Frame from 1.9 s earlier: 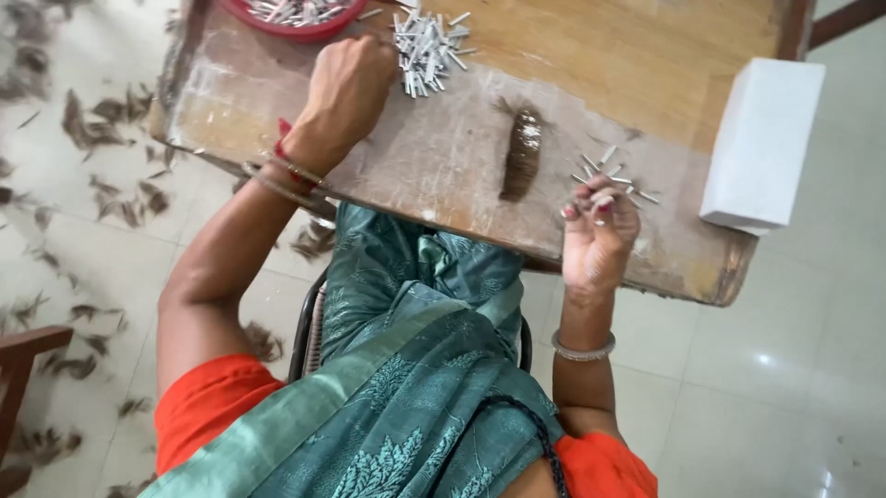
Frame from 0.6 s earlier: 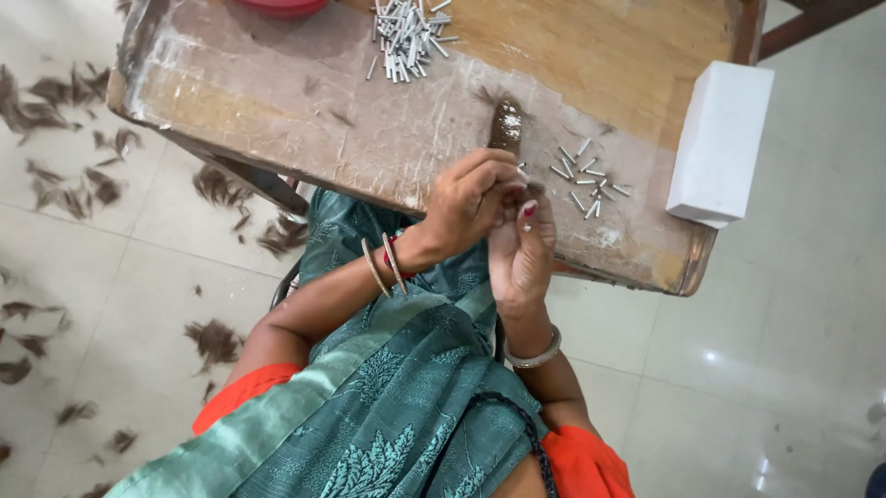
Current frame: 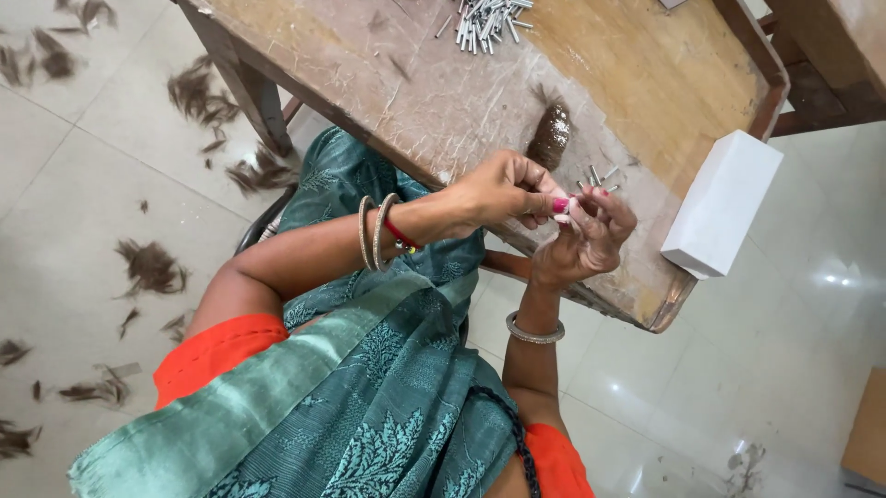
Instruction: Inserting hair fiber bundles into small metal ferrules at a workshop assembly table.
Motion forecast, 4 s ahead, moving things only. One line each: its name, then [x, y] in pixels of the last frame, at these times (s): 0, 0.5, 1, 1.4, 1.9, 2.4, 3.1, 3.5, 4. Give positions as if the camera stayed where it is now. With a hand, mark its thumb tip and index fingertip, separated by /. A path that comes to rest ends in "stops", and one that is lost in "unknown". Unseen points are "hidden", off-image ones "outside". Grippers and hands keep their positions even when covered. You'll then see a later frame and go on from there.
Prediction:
small silver metal ferrule: [568, 206] [572, 208] [575, 209] [565, 214] [561, 203] [553, 202] stops
left hand: [563, 200]/[564, 208] [554, 205]/[565, 191] [556, 202]/[568, 191] [552, 201]/[558, 194] [547, 194]/[550, 190] [543, 194]/[544, 186] [543, 181]/[535, 171] [543, 188]/[534, 178] [544, 190]/[539, 181]
right hand: [572, 208]/[571, 206] [586, 217]/[592, 215] [583, 218]/[592, 207] [576, 216]/[575, 217] [566, 205]/[570, 200] [559, 203]/[561, 195] [560, 201]/[567, 175] [575, 212]/[576, 190] [576, 202]/[569, 189]

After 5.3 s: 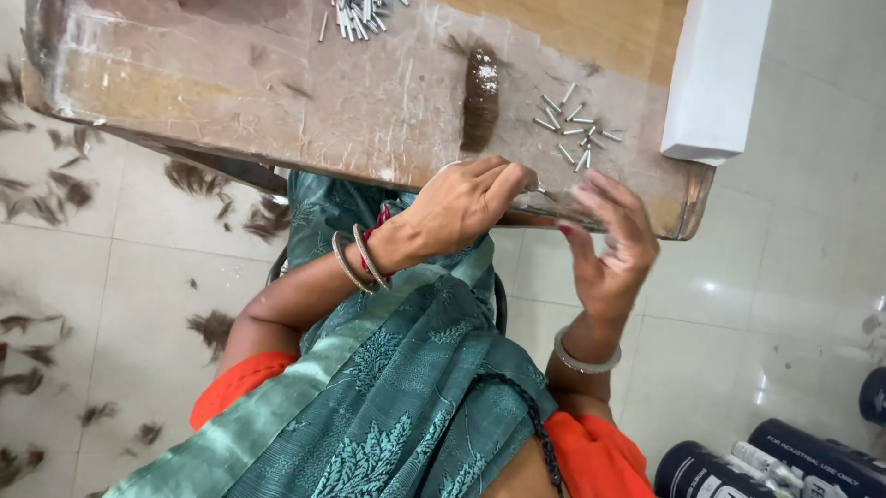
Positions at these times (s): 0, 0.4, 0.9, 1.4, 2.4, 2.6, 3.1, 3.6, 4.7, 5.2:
small tuft of brown hair: hidden hidden hidden hidden hidden hidden hidden hidden [458, 143] [473, 173]
left hand: [512, 197]/[523, 178] [509, 205]/[517, 187] [520, 204]/[527, 194] [514, 205]/[516, 199] [426, 115]/[450, 68] [446, 122]/[457, 72] [367, 116]/[381, 62] [360, 117]/[376, 68] [441, 152]/[438, 143] [454, 188]/[475, 161]
right hand: [571, 217]/[585, 189] [558, 195]/[558, 189] [556, 206]/[554, 199] [550, 205]/[549, 198] [546, 163]/[570, 121] [539, 152]/[530, 97] [480, 181]/[473, 175] [469, 150]/[473, 132] [457, 147]/[469, 135] [477, 178]/[471, 166]

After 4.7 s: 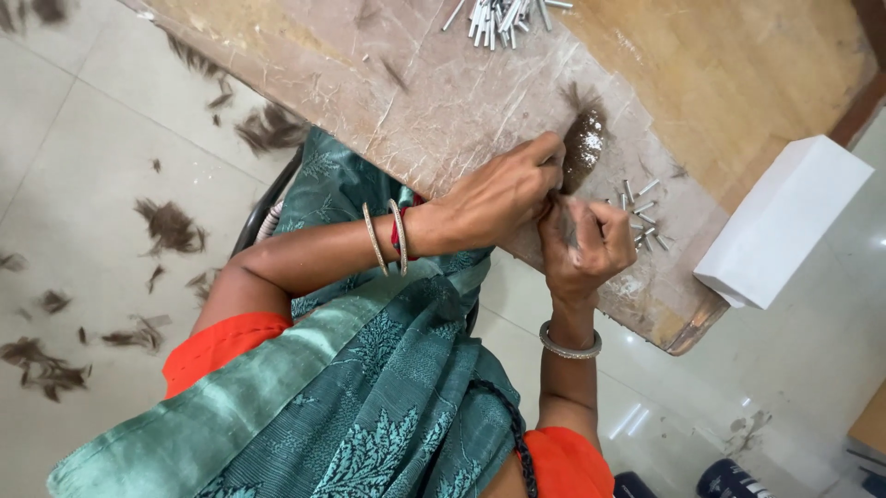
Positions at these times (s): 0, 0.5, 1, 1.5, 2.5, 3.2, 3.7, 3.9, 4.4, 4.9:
small silver metal ferrule: hidden hidden hidden hidden hidden [592, 231] [598, 229] [609, 210] [596, 219] [579, 220]
small tuft of brown hair: [558, 198] [573, 243] [577, 231] [581, 228] [610, 230] [575, 227] [576, 222] [605, 215] [595, 215] [587, 215]
left hand: [538, 199]/[539, 190] [556, 256]/[585, 236] [562, 232]/[568, 227] [559, 210]/[572, 212] outside [547, 244]/[592, 240] [572, 231]/[594, 222] [590, 207]/[592, 205] [589, 216]/[587, 223] [563, 221]/[577, 206]
right hand: [552, 198]/[572, 193] [570, 246]/[565, 228] [569, 248]/[569, 241] [584, 225]/[586, 232] [620, 233]/[618, 227] [577, 231]/[574, 208] [579, 226]/[574, 203] [597, 230]/[624, 213] [591, 221]/[597, 218] [592, 227]/[600, 226]

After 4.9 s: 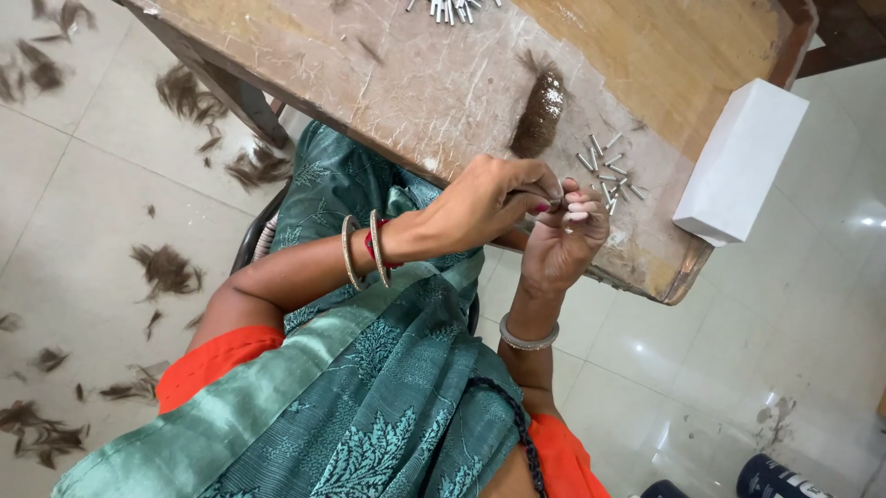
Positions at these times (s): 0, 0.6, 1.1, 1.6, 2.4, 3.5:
small silver metal ferrule: [556, 206] [554, 213] [547, 210] [546, 210] [544, 192] [539, 188]
small tuft of brown hair: [565, 205] [563, 213] hidden hidden [562, 199] [548, 192]
left hand: [539, 203]/[551, 187] [533, 208]/[544, 198] [528, 199]/[532, 194] [526, 194]/[536, 191] [531, 187]/[526, 177] [537, 187]/[532, 169]
right hand: [571, 215]/[578, 215] [566, 217]/[569, 216] [556, 210]/[558, 207] [548, 205]/[549, 200] [571, 219]/[585, 189] [553, 195]/[554, 191]

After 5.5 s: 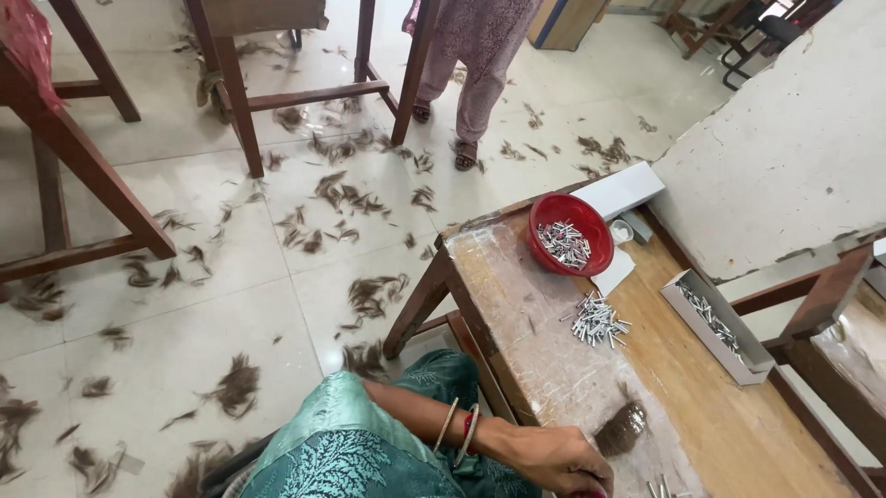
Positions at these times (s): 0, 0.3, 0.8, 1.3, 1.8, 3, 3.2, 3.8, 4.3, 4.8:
small silver metal ferrule: hidden hidden [608, 490] hidden hidden outside outside outside outside hidden
left hand: [597, 493]/[608, 496] outside [593, 488]/[599, 485] [584, 486]/[586, 492] [588, 492]/[594, 497] [596, 492]/[603, 492] [604, 491]/[607, 494] [595, 493]/[598, 496] [598, 497]/[605, 489] [620, 410]/[634, 394]

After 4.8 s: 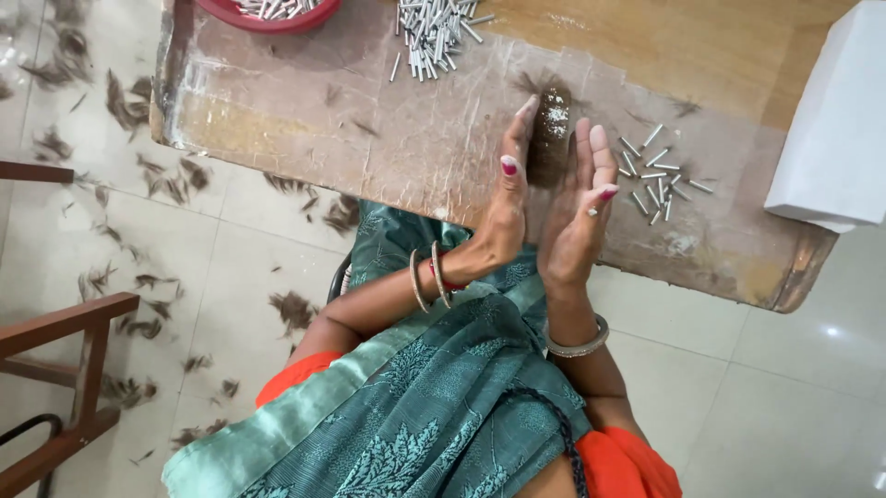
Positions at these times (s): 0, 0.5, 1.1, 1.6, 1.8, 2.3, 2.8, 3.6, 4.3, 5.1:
small tuft of brown hair: hidden hidden hidden [553, 161] [553, 163] [564, 192] [568, 163] [558, 149] [621, 167] [562, 183]
left hand: [507, 164]/[525, 100] [465, 161]/[481, 96] [520, 156]/[516, 107] [540, 171]/[548, 151] [535, 165]/[541, 148] [548, 214]/[574, 184] [554, 166]/[553, 160] [548, 139]/[558, 142] outside [532, 188]/[562, 165]
right hand: [611, 194]/[600, 128] [571, 182]/[577, 165] [560, 162]/[571, 157] [556, 171]/[560, 160] [565, 174]/[572, 158] [570, 209]/[575, 195] [571, 167]/[566, 154] [554, 155]/[567, 139] [630, 148]/[629, 153] [572, 192]/[573, 180]

